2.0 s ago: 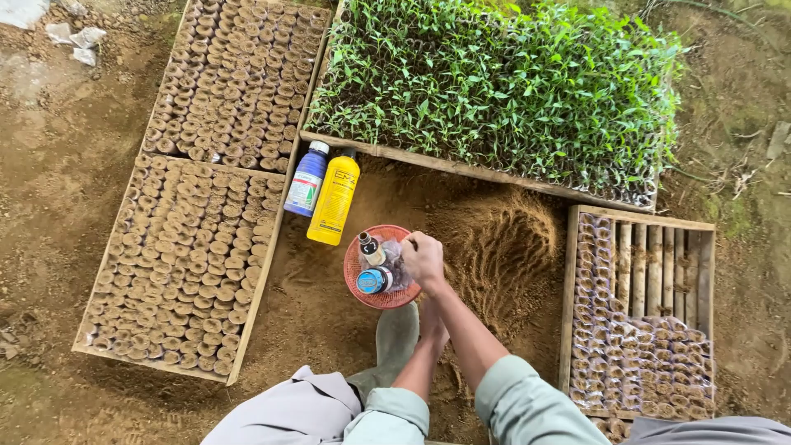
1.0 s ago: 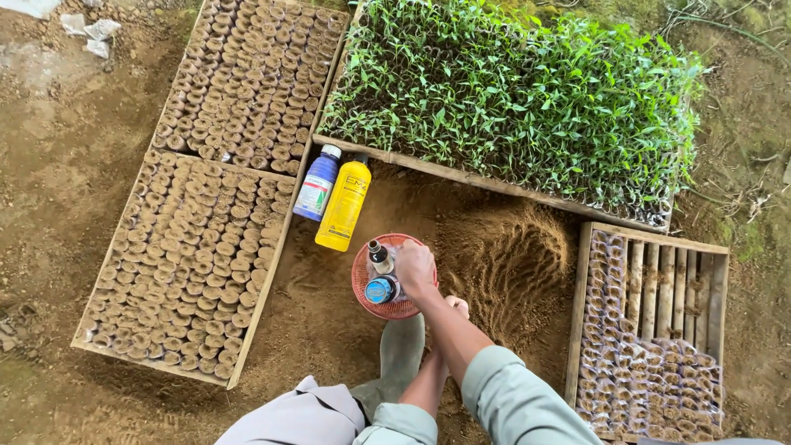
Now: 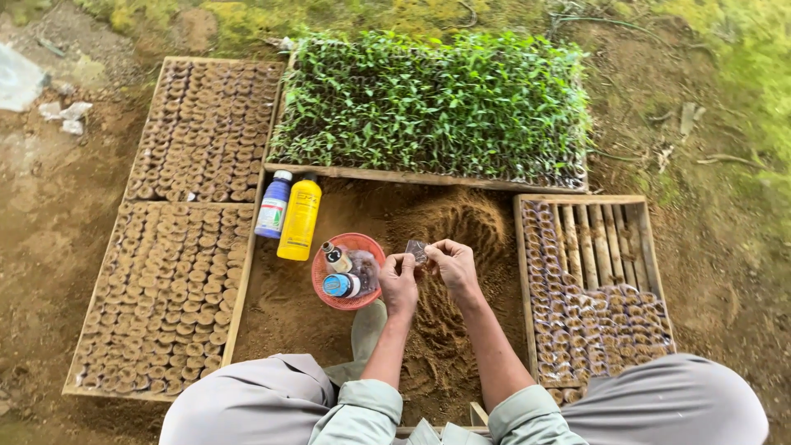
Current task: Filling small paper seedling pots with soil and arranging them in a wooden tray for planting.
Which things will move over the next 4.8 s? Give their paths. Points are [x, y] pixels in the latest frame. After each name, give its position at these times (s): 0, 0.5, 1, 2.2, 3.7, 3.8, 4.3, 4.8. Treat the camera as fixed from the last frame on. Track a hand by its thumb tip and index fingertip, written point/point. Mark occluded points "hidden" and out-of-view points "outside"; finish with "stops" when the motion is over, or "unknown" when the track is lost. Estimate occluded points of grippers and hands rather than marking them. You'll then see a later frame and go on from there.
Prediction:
small clear plastic seedling bag: [417, 252] [461, 268] [451, 277] [467, 270] [443, 262] [444, 262] [456, 272] [450, 275]
left hand: [407, 254]/[412, 258] [454, 267]/[454, 273] [445, 264]/[450, 265] [459, 260]/[454, 246] [430, 254]/[436, 257] [429, 252]/[437, 257] [445, 254]/[448, 264] [439, 257]/[441, 267]
right hand: [428, 249]/[427, 252] [469, 261]/[466, 257] [453, 276]/[454, 276] [470, 271]/[470, 269] [452, 260]/[451, 259] [454, 260]/[454, 260] [466, 276]/[462, 277] [459, 266]/[461, 278]

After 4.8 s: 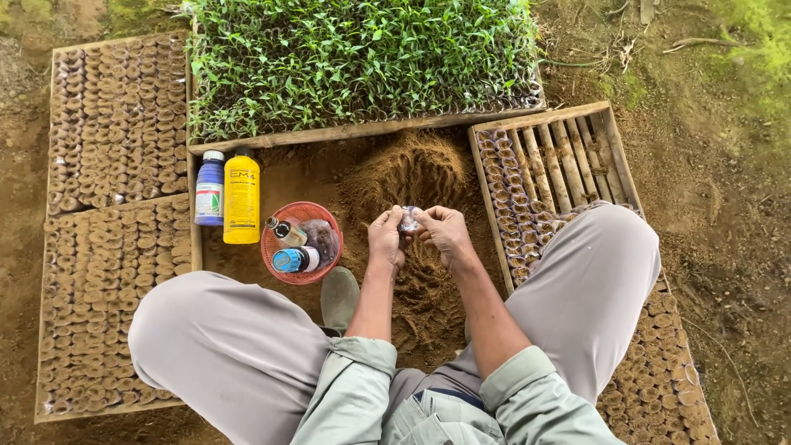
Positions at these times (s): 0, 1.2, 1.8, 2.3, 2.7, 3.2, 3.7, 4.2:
small clear plastic seedling bag: [409, 220] [386, 233] [399, 222] [398, 225] [403, 225] [397, 228] [387, 228] [389, 230]
left hand: [396, 204]/[400, 214] [373, 223]/[381, 229] [386, 230]/[388, 208] [406, 234]/[399, 221] [405, 233]/[402, 235] [395, 231]/[395, 237] [388, 234]/[389, 236] [389, 236]/[391, 237]
right hand: [413, 208]/[419, 221] [388, 235]/[391, 228] [408, 223]/[404, 219] [406, 220]/[404, 223] [404, 223]/[406, 228] [413, 222]/[416, 229] [431, 274]/[434, 268] [411, 231]/[411, 225]

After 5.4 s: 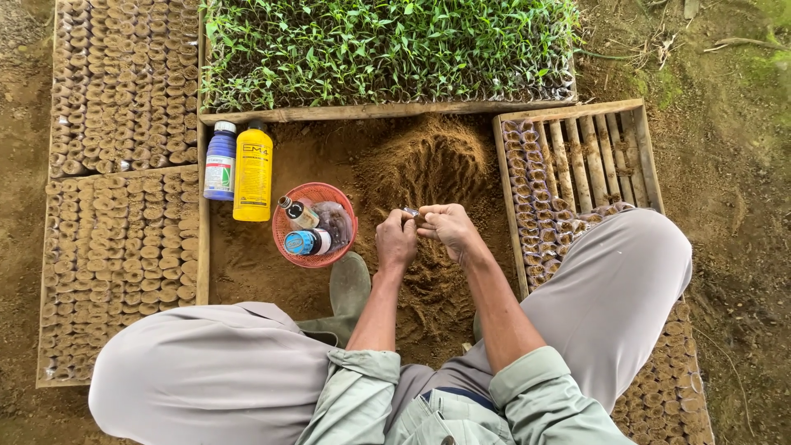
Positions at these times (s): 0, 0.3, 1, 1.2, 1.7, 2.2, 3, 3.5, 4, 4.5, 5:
small clear plastic seedling bag: [412, 216] [414, 216] [416, 221] [412, 223] [404, 224] [392, 220] [400, 220] [403, 221] [406, 221] [410, 221] [413, 220]
left hand: [414, 222]/[416, 222] [414, 222]/[417, 221] [397, 216]/[398, 217] [406, 216]/[413, 219] [391, 214]/[400, 208] [381, 215]/[388, 208] [387, 212]/[391, 207] [392, 211]/[395, 208] [393, 212]/[398, 210] [396, 212]/[401, 209] [402, 211]/[407, 209]
right hand: [426, 216]/[421, 208] [430, 215]/[429, 208] [423, 216]/[420, 216] [420, 213]/[417, 213] [435, 221]/[435, 219] [434, 264]/[435, 255] [415, 216]/[414, 210] [412, 220]/[409, 214] [419, 215]/[414, 209] [422, 215]/[414, 208] [415, 225]/[416, 222]

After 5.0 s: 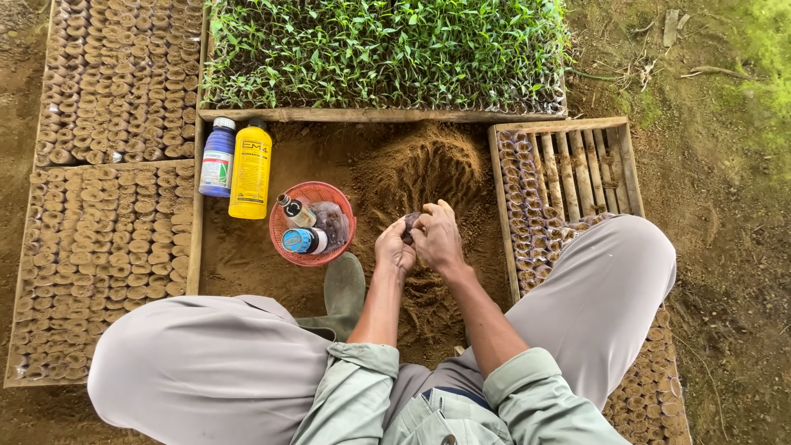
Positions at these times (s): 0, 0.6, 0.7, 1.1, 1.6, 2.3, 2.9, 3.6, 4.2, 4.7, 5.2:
right hand: [414, 232]/[416, 228] [435, 231]/[439, 226] [430, 253]/[441, 243] [432, 275]/[434, 271] [429, 228]/[431, 222] [418, 225]/[408, 217] [419, 268]/[427, 249] [434, 231]/[434, 225] [424, 221]/[414, 212] [423, 226]/[417, 218] [419, 231]/[418, 227]

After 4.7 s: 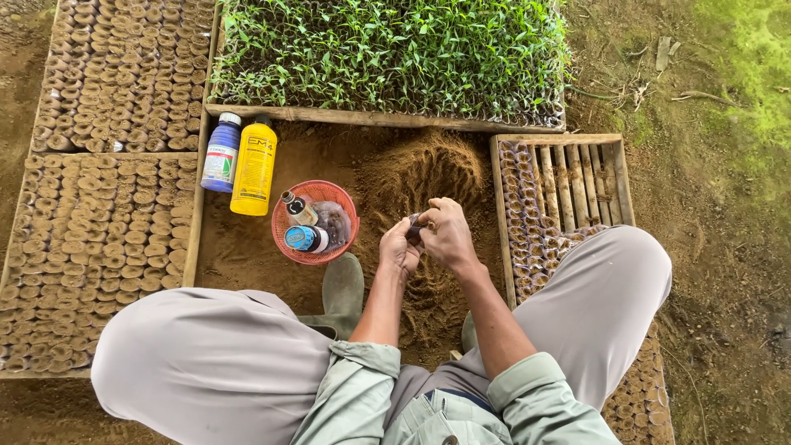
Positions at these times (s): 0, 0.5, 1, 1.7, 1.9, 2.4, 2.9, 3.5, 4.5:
left hand: [403, 217]/[410, 217] [408, 223]/[414, 225] [400, 216]/[399, 210] [394, 211]/[404, 206] [398, 210]/[406, 206] [402, 212]/[410, 205] [406, 214]/[414, 206] [408, 213]/[416, 208] [389, 206]/[402, 199]
right hand: [426, 230]/[420, 221] [421, 234]/[420, 230] [417, 259]/[423, 238] [421, 274]/[419, 277] [426, 248]/[426, 243] [425, 215]/[422, 208] [430, 217]/[414, 211] [429, 209]/[428, 211] [421, 268]/[418, 266]

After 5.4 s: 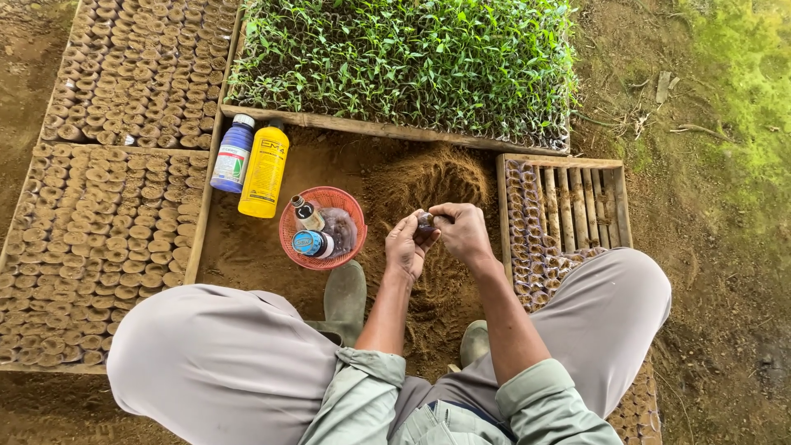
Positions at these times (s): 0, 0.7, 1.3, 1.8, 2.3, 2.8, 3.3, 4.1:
right hand: [435, 221]/[425, 213] [435, 229]/[434, 227] [435, 229]/[435, 225] [423, 248]/[427, 231] [439, 234]/[441, 228] [442, 224]/[432, 215] [443, 217]/[438, 210] [430, 296]/[428, 298]

